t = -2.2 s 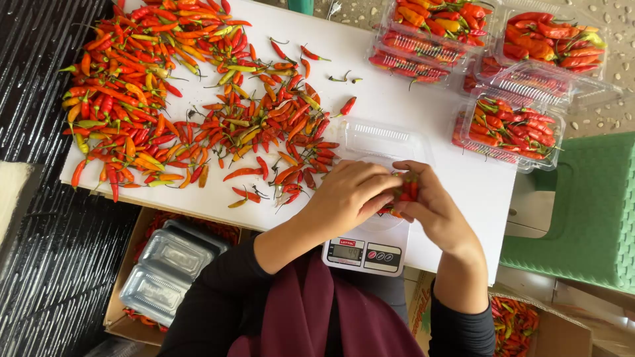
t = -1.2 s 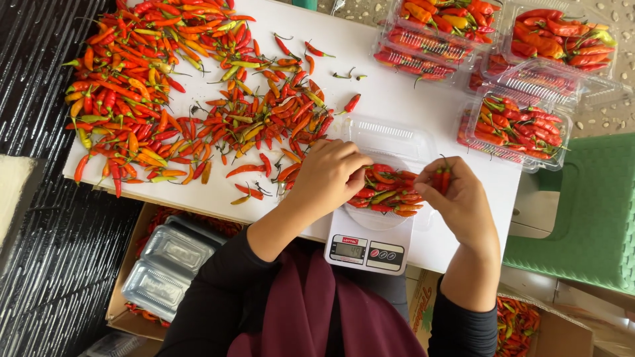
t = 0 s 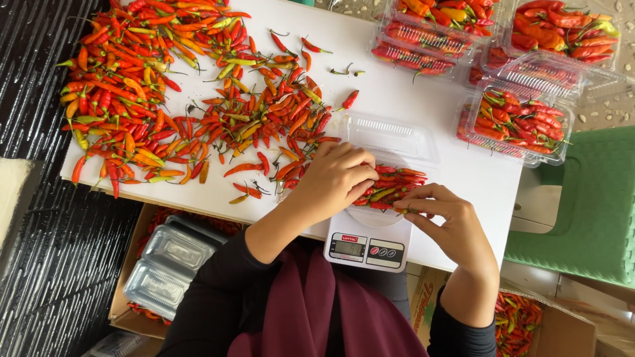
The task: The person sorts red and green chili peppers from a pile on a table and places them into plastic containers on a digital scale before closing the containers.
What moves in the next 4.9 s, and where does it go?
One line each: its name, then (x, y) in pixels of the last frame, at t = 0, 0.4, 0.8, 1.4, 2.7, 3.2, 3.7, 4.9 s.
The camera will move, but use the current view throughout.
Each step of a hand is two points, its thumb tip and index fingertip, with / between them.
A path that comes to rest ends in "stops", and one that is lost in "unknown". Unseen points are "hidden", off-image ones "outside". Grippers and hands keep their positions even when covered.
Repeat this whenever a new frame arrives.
left hand: (370, 180)/(372, 179) (398, 217)/(399, 213) (397, 211)/(394, 209) (399, 213)/(400, 203) (235, 180)/(236, 168) (220, 183)/(221, 176) (220, 178)/(224, 171) (288, 148)/(290, 151)
right hand: (405, 213)/(398, 203) (429, 200)/(425, 190) (400, 199)/(402, 183) (410, 214)/(409, 205) (324, 165)/(308, 167) (316, 132)/(304, 131) (309, 158)/(304, 148) (315, 138)/(310, 130)

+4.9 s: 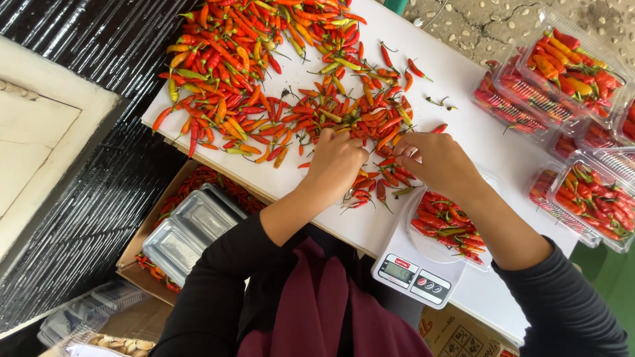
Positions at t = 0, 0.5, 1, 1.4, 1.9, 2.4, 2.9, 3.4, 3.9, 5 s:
handful of red and orange chilies: hidden hidden (360, 174) (335, 157) (327, 165) (338, 185) (329, 184) (325, 184) (326, 184) (350, 197)
left hand: (359, 158)/(361, 162) (362, 164)/(364, 162) (366, 164)/(374, 157) (336, 153)/(349, 137) (323, 149)/(334, 144) (337, 164)/(349, 160) (330, 165)/(335, 159) (327, 165)/(331, 159) (327, 166)/(332, 161) (349, 178)/(361, 168)
right hand: (402, 160)/(396, 151) (406, 163)/(400, 155) (375, 165)/(378, 158) (388, 173)/(380, 167) (379, 193)/(367, 189) (364, 184)/(362, 181) (369, 206)/(357, 193) (375, 203)/(358, 195) (378, 201)/(360, 192) (361, 184)/(356, 173)

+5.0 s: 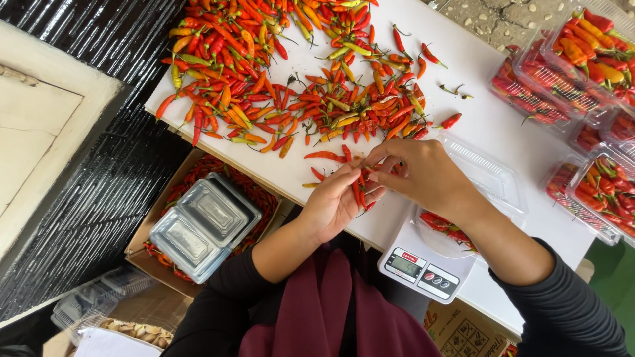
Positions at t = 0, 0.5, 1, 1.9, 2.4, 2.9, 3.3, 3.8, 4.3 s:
handful of red and orange chilies: (360, 188) (334, 174) (350, 174) (340, 171) (339, 170) (348, 175) stops
left hand: (360, 169)/(372, 158) (329, 156)/(336, 146) (348, 156)/(358, 146) (340, 152)/(340, 146) (337, 154)/(338, 147) (342, 154)/(354, 150) (348, 158)/(360, 154) (334, 153)/(360, 154) (331, 154)/(360, 152)
right hand: (372, 175)/(367, 164) (378, 210)/(368, 211) (380, 177)/(374, 174) (402, 174)/(402, 154) (408, 169)/(402, 153) (378, 171)/(373, 160) (394, 153)/(393, 138) (423, 161)/(417, 144) (396, 157)/(403, 142)

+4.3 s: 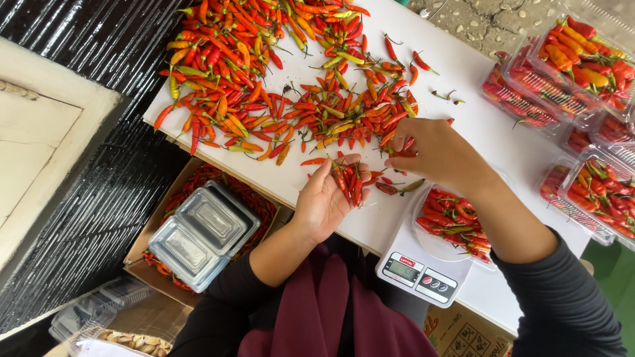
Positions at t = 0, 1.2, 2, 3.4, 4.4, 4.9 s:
handful of red and orange chilies: (348, 182) (412, 212) (400, 204) (424, 224) (426, 222) (430, 232)
left hand: (327, 160)/(356, 158) (409, 203)/(420, 190) (398, 199)/(407, 181) (424, 213)/(445, 202) (424, 206)/(448, 197) (432, 213)/(457, 205)
right hand: (390, 162)/(397, 148) (518, 241)/(523, 222) (480, 242)/(491, 237) (510, 239)/(517, 234) (461, 229)/(448, 213) (449, 245)/(450, 233)

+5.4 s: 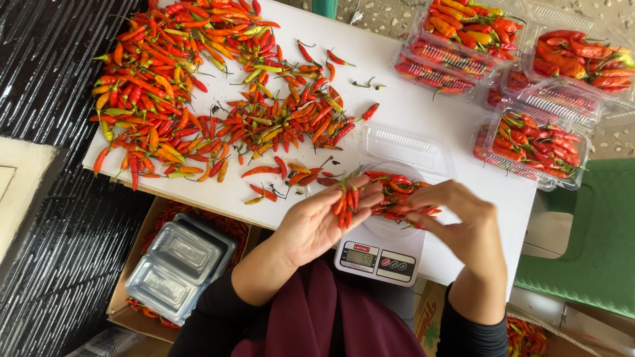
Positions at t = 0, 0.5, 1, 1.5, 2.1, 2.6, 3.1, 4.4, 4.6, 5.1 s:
handful of red and orange chilies: (346, 204) (333, 196) (329, 196) (329, 196) (353, 215) (350, 218) (325, 200) (331, 199) stops
small dark red chili: hidden hidden hidden hidden hidden hidden hidden (437, 216) (427, 219) (452, 217)
left hand: (341, 192)/(367, 177) (327, 185)/(352, 170) (323, 185)/(346, 170) (322, 186)/(346, 169) (349, 202)/(370, 185) (351, 206)/(372, 186) (324, 190)/(341, 167) (329, 191)/(348, 169) (330, 191)/(348, 170) (332, 201)/(350, 168)
right hand: (403, 218)/(408, 206) (405, 193)/(409, 186) (379, 191)/(382, 181) (386, 197)/(384, 193) (356, 216)/(359, 186) (374, 207)/(383, 190) (386, 179)/(393, 173) (443, 215)/(447, 211) (435, 220)/(436, 218) (451, 218)/(452, 207)

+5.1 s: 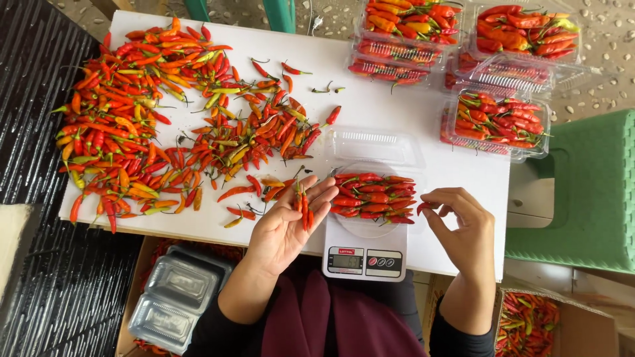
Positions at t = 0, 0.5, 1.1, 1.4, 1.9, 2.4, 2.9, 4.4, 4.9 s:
handful of red and orange chilies: (303, 208) (313, 212) (350, 226) (339, 219) (311, 207) (334, 207) (352, 205) (385, 214) hidden
small dark red chili: (425, 207) (403, 220) hidden hidden hidden hidden hidden hidden hidden
slender red chili: hidden hidden (357, 222) (417, 201) (398, 207) hidden hidden hidden hidden
left hand: (303, 213)/(316, 176) (314, 233)/(330, 178) (350, 237)/(368, 193) (342, 231)/(361, 187) (314, 215)/(328, 173) (332, 197)/(349, 169) (353, 196)/(364, 191) (389, 226)/(412, 206) (320, 136)/(331, 107)
right hand: (424, 208)/(423, 198) (415, 214)/(407, 209) (360, 219)/(361, 210) (423, 190)/(436, 190) (397, 202)/(402, 211) (377, 222)/(383, 213) (369, 225)/(371, 223) (379, 224)/(393, 211) (414, 185)/(408, 177)

